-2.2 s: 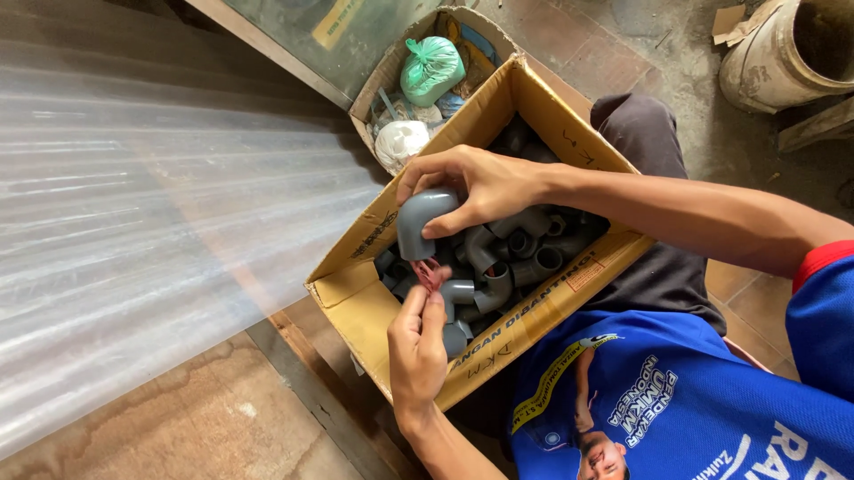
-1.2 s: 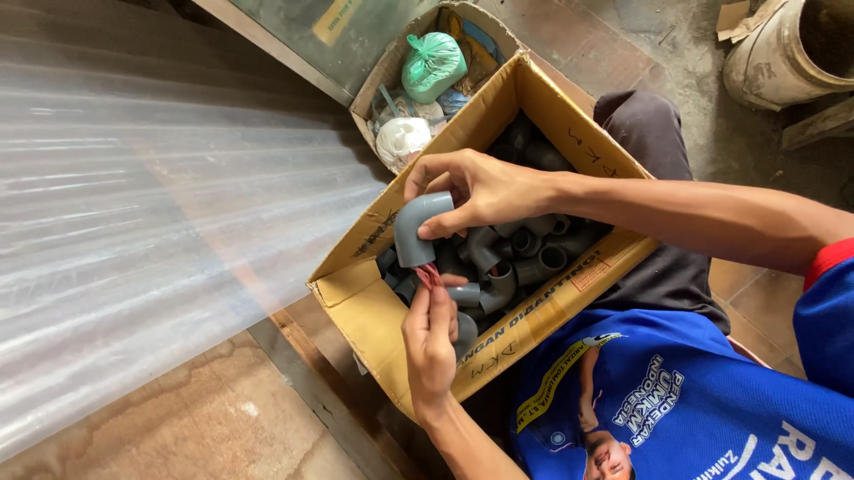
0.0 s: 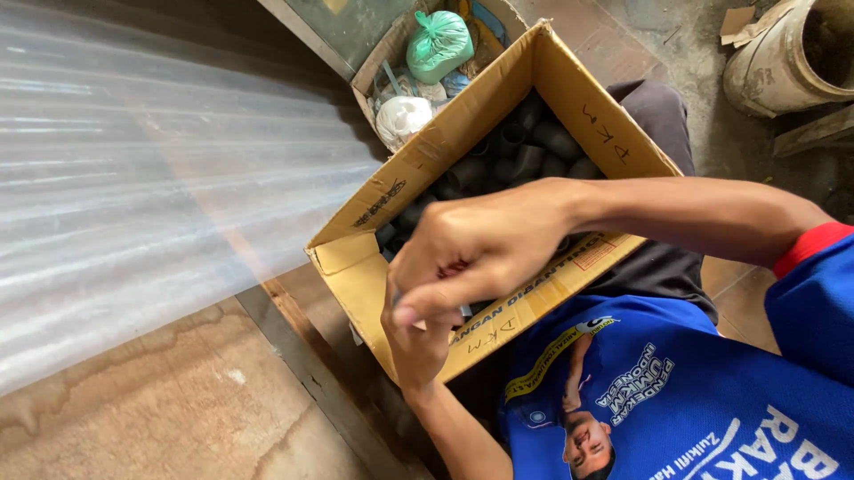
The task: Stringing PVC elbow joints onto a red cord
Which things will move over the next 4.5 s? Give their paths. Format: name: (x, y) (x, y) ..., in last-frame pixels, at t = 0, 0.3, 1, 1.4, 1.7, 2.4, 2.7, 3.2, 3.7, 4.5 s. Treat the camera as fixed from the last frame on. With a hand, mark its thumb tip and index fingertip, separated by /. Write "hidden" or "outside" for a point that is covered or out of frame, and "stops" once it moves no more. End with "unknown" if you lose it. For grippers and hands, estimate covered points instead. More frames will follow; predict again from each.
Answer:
red cord: (451, 269) (420, 267) (378, 216) (348, 228) (398, 285) (463, 285) (466, 195) (492, 179) (425, 182) (464, 203)
gray PVC elbow: (398, 291) (394, 279) (387, 257) (357, 274) (345, 284) (328, 271) (352, 222) hidden hidden hidden
gray PVC elbow: hidden hidden (458, 300) (431, 278) (432, 280) (420, 295) (394, 299) hidden hidden hidden
gray PVC elbow: hidden hidden hidden hidden hidden hidden (461, 234) (470, 257) (498, 307) (443, 265)
left hand: (443, 297)/(452, 300) (428, 280)/(420, 273) (392, 271)/(419, 257) (357, 289)/(387, 263) (353, 298)/(381, 262) (344, 280)/(366, 254) (372, 231)/(361, 240) (440, 224)/(404, 210) (466, 234)/(489, 256) (420, 275)/(446, 264)
right hand: (408, 323)/(452, 319) (363, 324)/(424, 316) (383, 196)/(399, 218) (438, 310)/(432, 269) (427, 260)/(442, 291) (444, 256)/(491, 304) (496, 198)/(508, 234) (506, 172)/(526, 219) (453, 170)/(497, 218) (431, 189)/(418, 202)

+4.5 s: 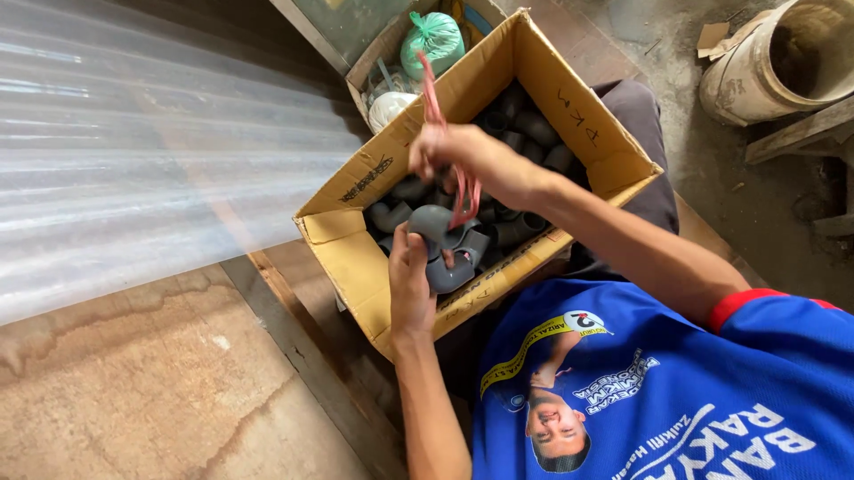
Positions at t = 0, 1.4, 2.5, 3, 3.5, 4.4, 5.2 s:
red cord: (454, 160) (387, 255) (479, 235) (436, 150) (385, 120) (451, 152) (402, 140)
gray PVC elbow: (432, 227) (345, 242) (337, 195) (426, 181) hidden hidden hidden
gray PVC elbow: (450, 273) (409, 275) (385, 269) hidden hidden hidden hidden
gray PVC elbow: hidden hidden hidden hidden hidden (396, 244) (367, 241)
left hand: (410, 234)/(435, 228) (365, 249)/(378, 230) (360, 203)/(362, 215) (433, 199)/(406, 172) (515, 246)/(477, 198) (406, 247)/(414, 233) (382, 236)/(385, 223)
right hand: (423, 143)/(411, 160) (419, 288)/(395, 256) (517, 196)/(540, 214) (473, 145)/(487, 178) (414, 113)/(433, 160) (462, 296)/(429, 209) (445, 287)/(442, 253)

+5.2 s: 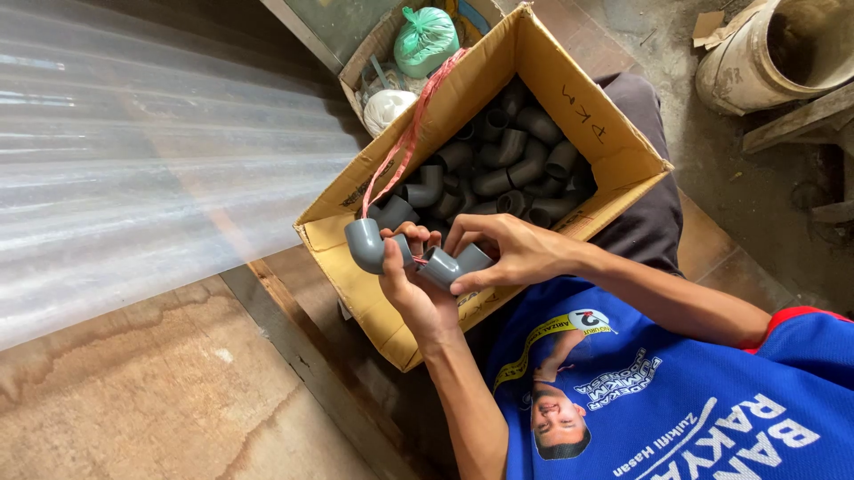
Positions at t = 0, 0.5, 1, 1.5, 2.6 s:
red cord: (404, 144) (390, 166) (458, 262) (460, 259) (456, 130)
gray PVC elbow: (372, 248) (350, 243) (339, 237) (323, 231) hidden
gray PVC elbow: (452, 267) (424, 272) (409, 279) (396, 275) hidden
left hand: (388, 243)/(389, 228) (345, 252)/(373, 235) (329, 246)/(367, 234) (318, 233)/(350, 227) (480, 249)/(444, 206)
right hand: (454, 293)/(449, 258) (460, 279)/(444, 226) (487, 292)/(470, 266) (489, 254)/(506, 273) (503, 143)/(502, 173)

